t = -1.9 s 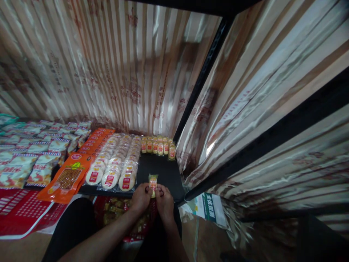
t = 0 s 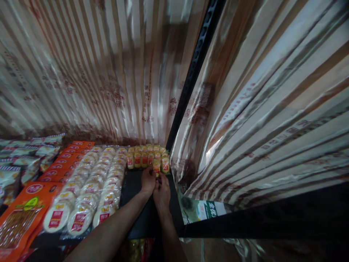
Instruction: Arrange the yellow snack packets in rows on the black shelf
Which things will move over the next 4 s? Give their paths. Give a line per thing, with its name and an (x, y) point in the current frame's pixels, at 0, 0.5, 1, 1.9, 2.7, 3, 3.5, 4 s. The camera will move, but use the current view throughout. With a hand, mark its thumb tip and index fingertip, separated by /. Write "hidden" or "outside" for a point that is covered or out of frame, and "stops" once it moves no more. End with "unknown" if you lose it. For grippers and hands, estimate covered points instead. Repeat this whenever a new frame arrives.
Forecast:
left hand: (153, 172)/(155, 170) (153, 169)/(154, 168) (153, 169)/(154, 168) (154, 168)/(155, 169) (155, 169)/(155, 169) (155, 170)/(154, 170) (154, 179)/(157, 179) (146, 211)/(153, 210)
right hand: (159, 182)/(159, 172) (159, 181)/(156, 173) (165, 177)/(165, 168) (165, 178)/(166, 168) (164, 178)/(165, 168) (165, 178)/(164, 168) (165, 183)/(163, 173) (158, 214)/(155, 202)

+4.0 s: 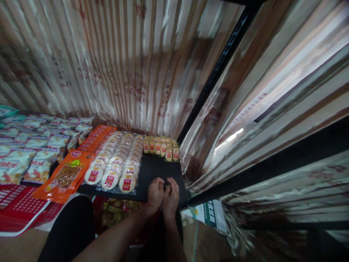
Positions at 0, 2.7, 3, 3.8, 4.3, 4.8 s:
right hand: (170, 187)/(167, 180) (113, 207)/(109, 213) unknown

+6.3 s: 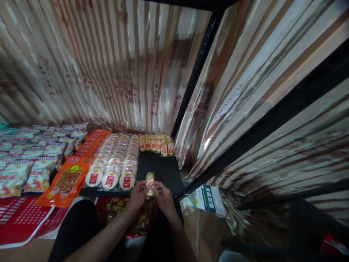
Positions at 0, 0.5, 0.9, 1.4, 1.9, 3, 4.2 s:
yellow snack packet: (150, 184) (154, 176) (157, 168) (158, 158) (158, 150) stops
left hand: (152, 186)/(149, 184) (152, 178)/(152, 176) (153, 170)/(154, 168) (156, 160)/(155, 158) (156, 152)/(156, 152) (158, 153)/(158, 152) (156, 170)/(159, 172)
right hand: (153, 186)/(151, 184) (156, 179)/(155, 176) (159, 172)/(159, 168) (160, 165)/(160, 160) (161, 160)/(159, 154) (167, 154)/(171, 147) (163, 169)/(165, 164)

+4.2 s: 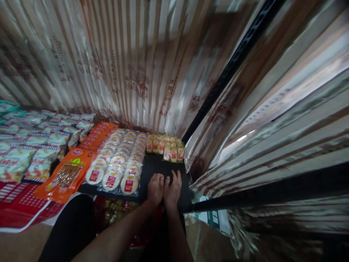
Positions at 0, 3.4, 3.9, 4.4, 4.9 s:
left hand: (162, 178)/(164, 179) (127, 209)/(128, 209) (126, 216)/(128, 214) (121, 228)/(124, 221) (119, 230)/(124, 220)
right hand: (170, 177)/(172, 171) (125, 210)/(124, 207) (125, 212)/(127, 207) (125, 218)/(127, 211) (127, 226)/(132, 212)

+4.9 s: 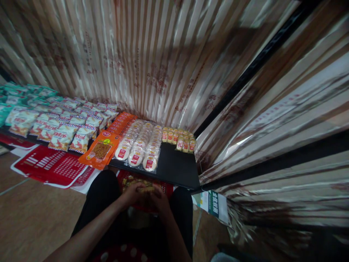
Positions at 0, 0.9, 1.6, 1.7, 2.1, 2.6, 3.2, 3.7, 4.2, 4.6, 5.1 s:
yellow snack packet: (146, 189) (161, 188) (169, 176) (169, 175) (172, 168) (173, 160) (174, 153) (175, 145) (175, 142) stops
left hand: (143, 195)/(146, 189) (149, 190)/(155, 184) (162, 174)/(167, 170) (162, 172)/(167, 169) (165, 168)/(167, 161) (170, 166)/(168, 158) (175, 156)/(175, 152) (175, 151)/(174, 144) unknown
right hand: (150, 193)/(152, 186) (166, 192)/(168, 189) (176, 180)/(173, 180) (175, 179)/(173, 177) (173, 172)/(172, 166) (173, 165)/(174, 161) (176, 158)/(175, 154) (176, 153)/(178, 146) (175, 150)/(177, 144) (176, 150)/(175, 145) (180, 151)/(180, 145)

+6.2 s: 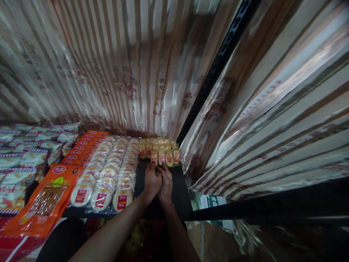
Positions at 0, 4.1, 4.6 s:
left hand: (157, 174)/(157, 164) (115, 241)/(117, 240) (108, 247)/(113, 245)

